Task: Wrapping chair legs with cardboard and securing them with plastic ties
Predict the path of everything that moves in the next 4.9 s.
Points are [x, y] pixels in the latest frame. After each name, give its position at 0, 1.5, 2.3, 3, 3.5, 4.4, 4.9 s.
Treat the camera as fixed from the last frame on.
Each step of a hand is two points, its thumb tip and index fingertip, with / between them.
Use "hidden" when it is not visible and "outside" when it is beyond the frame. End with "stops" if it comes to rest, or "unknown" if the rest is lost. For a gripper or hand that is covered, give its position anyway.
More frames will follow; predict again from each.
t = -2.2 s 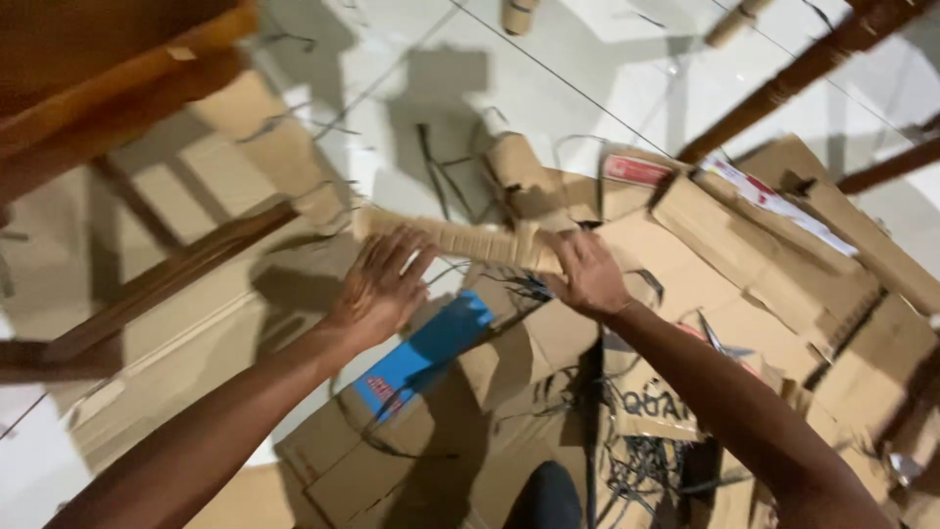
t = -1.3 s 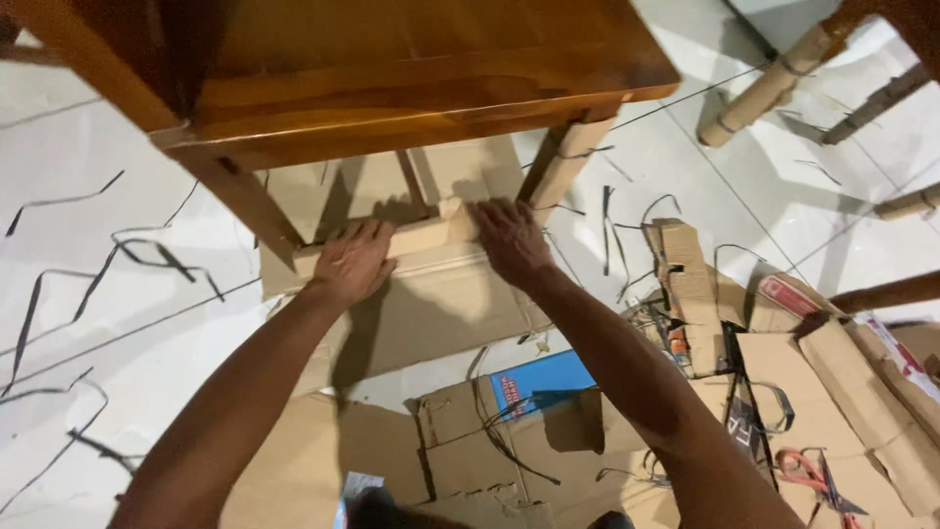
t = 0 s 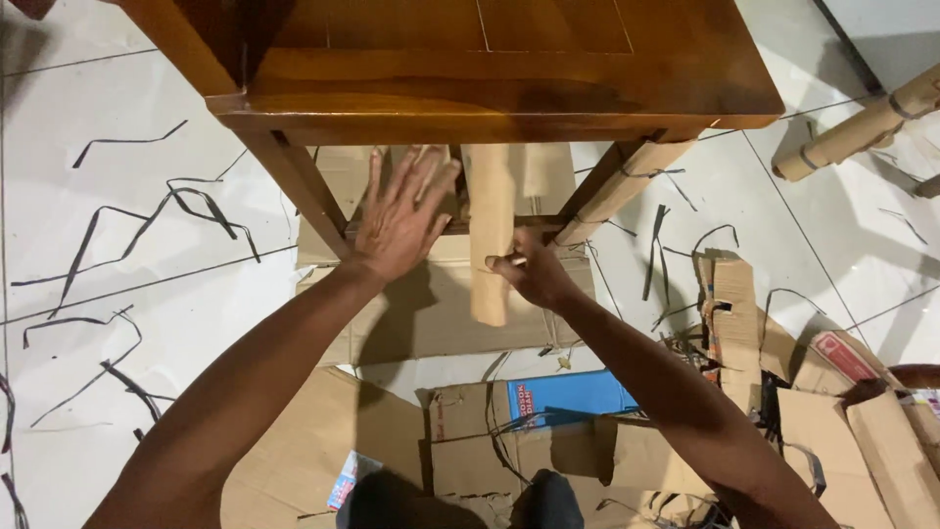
folded cardboard strip: [491, 228] [465, 262] [456, 217] [450, 230] [451, 224] stops
left hand: [450, 210]/[457, 164] [437, 287]/[436, 264] [460, 271]/[448, 264] [437, 265]/[436, 239] [373, 237]/[378, 228] [442, 216]/[444, 213] [445, 242]/[443, 226]
right hand: [490, 262]/[501, 241] [501, 277]/[489, 226] [479, 269]/[493, 232] [467, 252]/[455, 216] [480, 241]/[474, 195] [478, 241]/[480, 216] [474, 241]/[492, 230]

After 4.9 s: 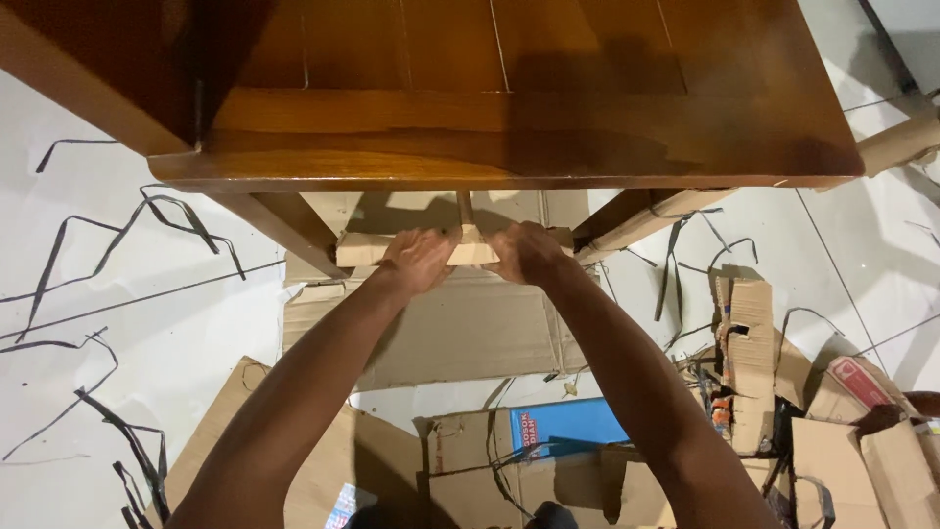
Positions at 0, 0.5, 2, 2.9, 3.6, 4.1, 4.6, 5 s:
folded cardboard strip: [463, 250] [461, 249] [466, 252] [461, 263] [450, 267] [449, 264] [449, 265] [457, 268]
thin plastic tie: [679, 294] [679, 294] [679, 294] [679, 294] [679, 294] [679, 294] [683, 301] [662, 332]
left hand: [450, 268]/[447, 250] [449, 268]/[445, 241] [457, 268]/[442, 263] [458, 276]/[446, 248] [513, 258]/[512, 258] [524, 268]/[512, 267] [521, 279]/[518, 264] [539, 286]/[533, 257]
right hand: [481, 268]/[501, 255] [479, 264]/[497, 254] [495, 269]/[506, 265] [539, 288]/[530, 258] [555, 297]/[541, 274] [677, 380]/[673, 369] [668, 348]/[665, 323] [637, 349]/[633, 347]

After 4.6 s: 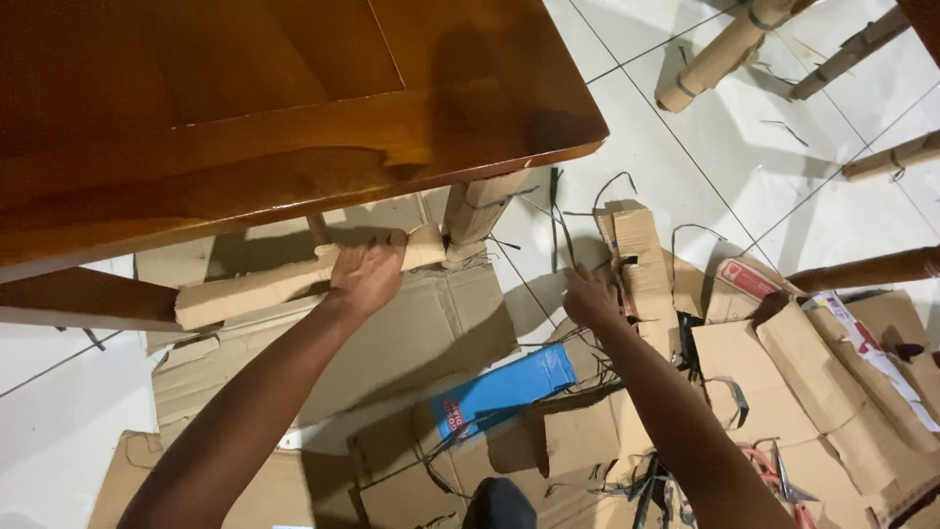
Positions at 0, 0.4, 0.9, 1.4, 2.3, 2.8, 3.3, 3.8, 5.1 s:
thin plastic tie: [568, 247] [544, 283] [553, 250] [542, 279] [444, 311] [420, 295] [417, 291] [413, 266] [414, 253]
left hand: [399, 269]/[392, 254] [411, 271]/[397, 245] [408, 275]/[396, 255] [413, 275]/[395, 268] [418, 270]/[402, 252] [407, 235]/[395, 238] [409, 231]/[410, 236] [411, 227]/[402, 248] [413, 258]/[413, 262]
right hand: [570, 295]/[564, 272] [534, 305]/[531, 304] [556, 265]/[560, 261] [551, 278]/[557, 285] [433, 288]/[427, 291] [417, 285]/[418, 277] [416, 274]/[419, 268] [423, 275]/[418, 261] [422, 275]/[415, 273]

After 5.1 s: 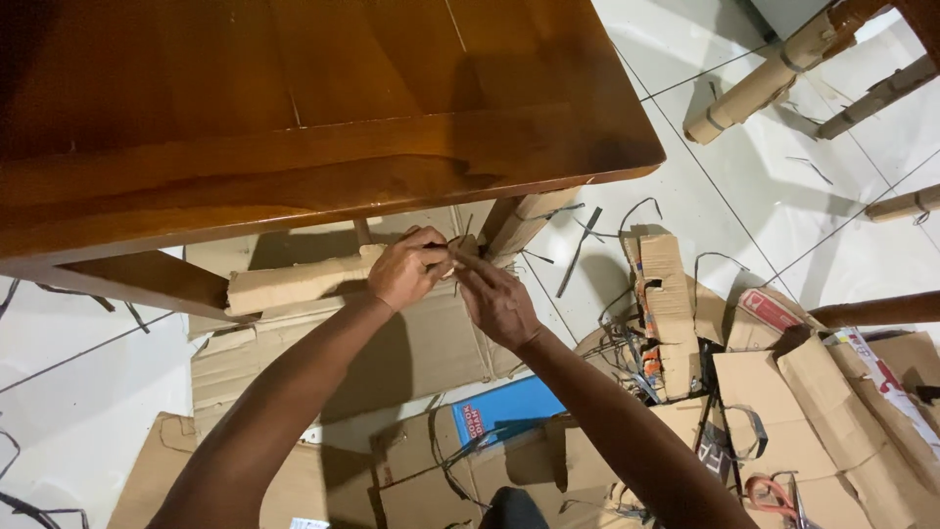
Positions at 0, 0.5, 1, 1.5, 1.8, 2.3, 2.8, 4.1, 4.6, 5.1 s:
left hand: [448, 262]/[448, 267] [451, 262]/[448, 264] [441, 264]/[444, 258] [443, 268]/[441, 263] [444, 260]/[446, 259] [445, 266]/[442, 263] [445, 249]/[450, 249] [438, 229]/[438, 234] [448, 248]/[450, 247] [441, 227]/[443, 228]

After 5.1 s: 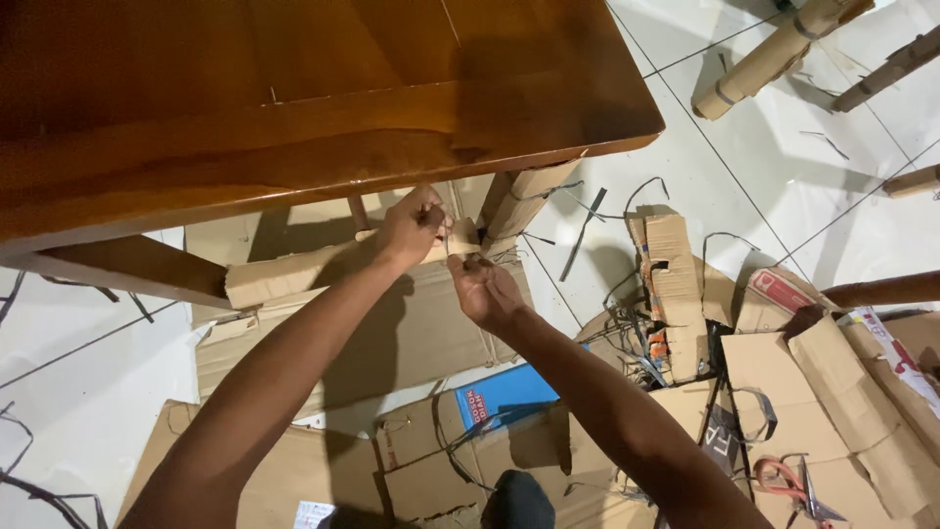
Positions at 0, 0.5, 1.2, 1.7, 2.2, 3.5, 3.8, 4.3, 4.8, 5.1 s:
left hand: [440, 211]/[442, 212] [446, 251]/[443, 235] [444, 247]/[443, 242] stops
right hand: [459, 271]/[456, 263] [457, 287]/[457, 274] [461, 264]/[454, 267] [459, 276]/[461, 261] [455, 266]/[450, 260] [451, 252]/[460, 249] stops

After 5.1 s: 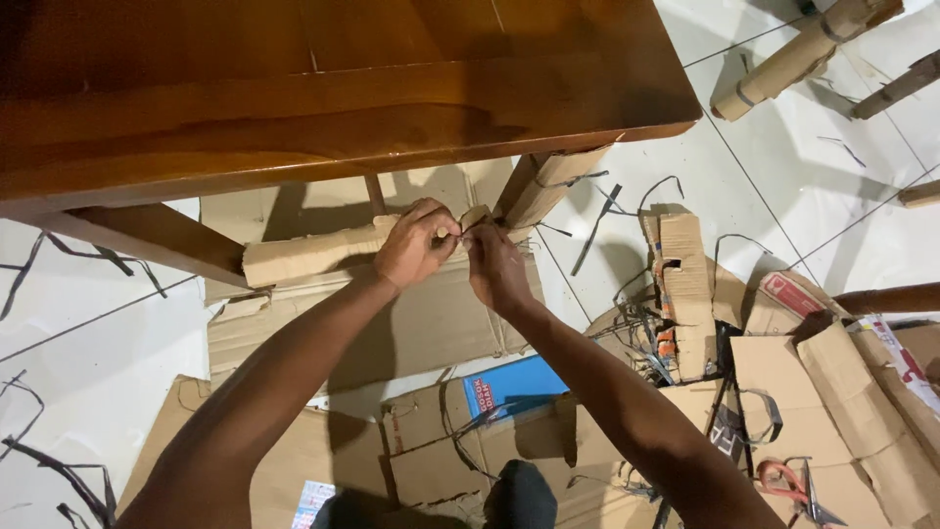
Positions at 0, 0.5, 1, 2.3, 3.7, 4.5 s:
left hand: [456, 236]/[455, 231] [456, 242]/[458, 236] [455, 237]/[458, 234] [392, 271]/[389, 236] [352, 256]/[350, 250] [366, 241]/[352, 253]
right hand: [469, 241]/[468, 239] [468, 239]/[466, 238] [468, 241]/[468, 242] [447, 281]/[445, 272] [413, 233]/[413, 231] [422, 294]/[409, 270]

